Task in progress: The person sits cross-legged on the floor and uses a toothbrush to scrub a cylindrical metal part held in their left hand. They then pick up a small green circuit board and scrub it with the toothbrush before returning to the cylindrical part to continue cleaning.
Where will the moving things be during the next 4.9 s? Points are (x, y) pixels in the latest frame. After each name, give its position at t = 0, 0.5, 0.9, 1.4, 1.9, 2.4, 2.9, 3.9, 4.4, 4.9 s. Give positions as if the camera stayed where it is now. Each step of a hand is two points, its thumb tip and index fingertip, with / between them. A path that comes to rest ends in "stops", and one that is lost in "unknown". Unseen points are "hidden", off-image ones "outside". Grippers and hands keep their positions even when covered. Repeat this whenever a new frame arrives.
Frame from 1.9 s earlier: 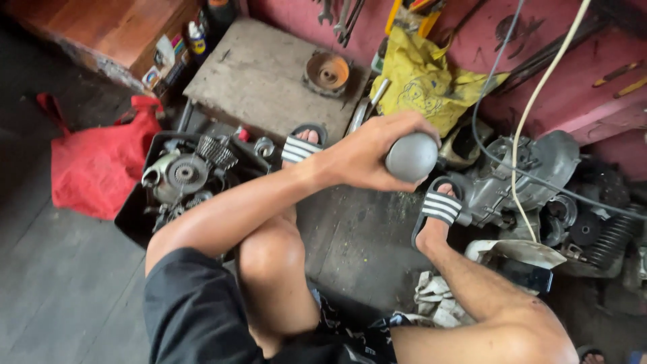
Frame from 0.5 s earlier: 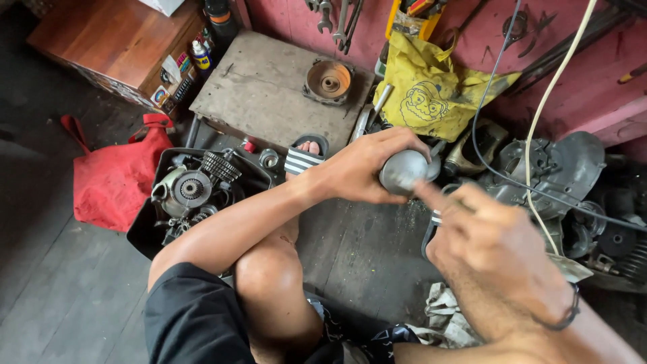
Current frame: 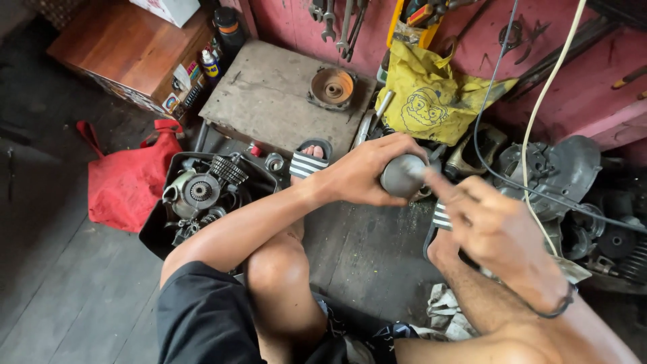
green toothbrush: (420, 171) (428, 168) (416, 183) (423, 174) (433, 170) (431, 166) (436, 166) (418, 189) (427, 188) (424, 184)
left hand: (401, 200)/(423, 160) (399, 204)/(425, 164) (403, 203)/(426, 162) (407, 198)/(426, 157) (409, 197)/(427, 158) (404, 201)/(426, 159) (405, 204)/(427, 162) (405, 207)/(425, 162) (412, 213)/(431, 172) (406, 214)/(431, 166)
right hand: (449, 213)/(436, 194) (454, 219)/(434, 193) (448, 218)/(424, 177) (451, 214)/(430, 180) (457, 213)/(445, 192) (455, 215)/(446, 210) (445, 228)/(433, 179) (444, 225)/(421, 186) (453, 219)/(432, 186) (452, 227)/(429, 187)

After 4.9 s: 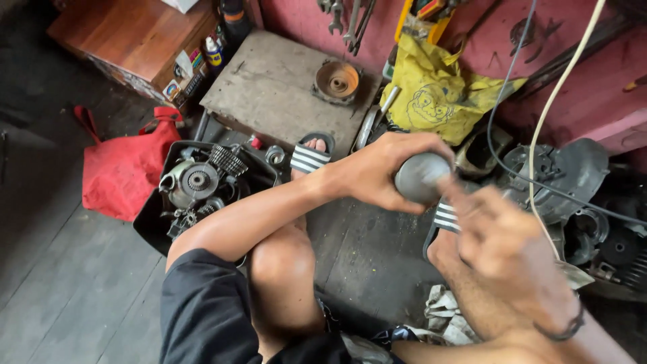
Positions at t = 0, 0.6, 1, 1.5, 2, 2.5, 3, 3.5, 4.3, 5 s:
green toothbrush: (438, 178) (432, 174) (439, 175) (438, 172) (448, 162) (449, 159) (460, 158) (449, 159) (428, 184) (449, 167)
left hand: (419, 207)/(447, 159) (419, 204)/(447, 158) (419, 203)/(447, 158) (424, 195)/(449, 154) (420, 201)/(449, 156) (422, 199)/(449, 158) (425, 205)/(453, 161) (424, 204)/(450, 163) stops
right hand: (463, 222)/(443, 181) (469, 217)/(452, 195) (461, 223)/(453, 210) (463, 215)/(440, 175) (465, 220)/(447, 171) (472, 218)/(446, 166) (476, 212)/(455, 166) (469, 210)/(447, 167) (457, 225)/(438, 182) (465, 222)/(446, 171)

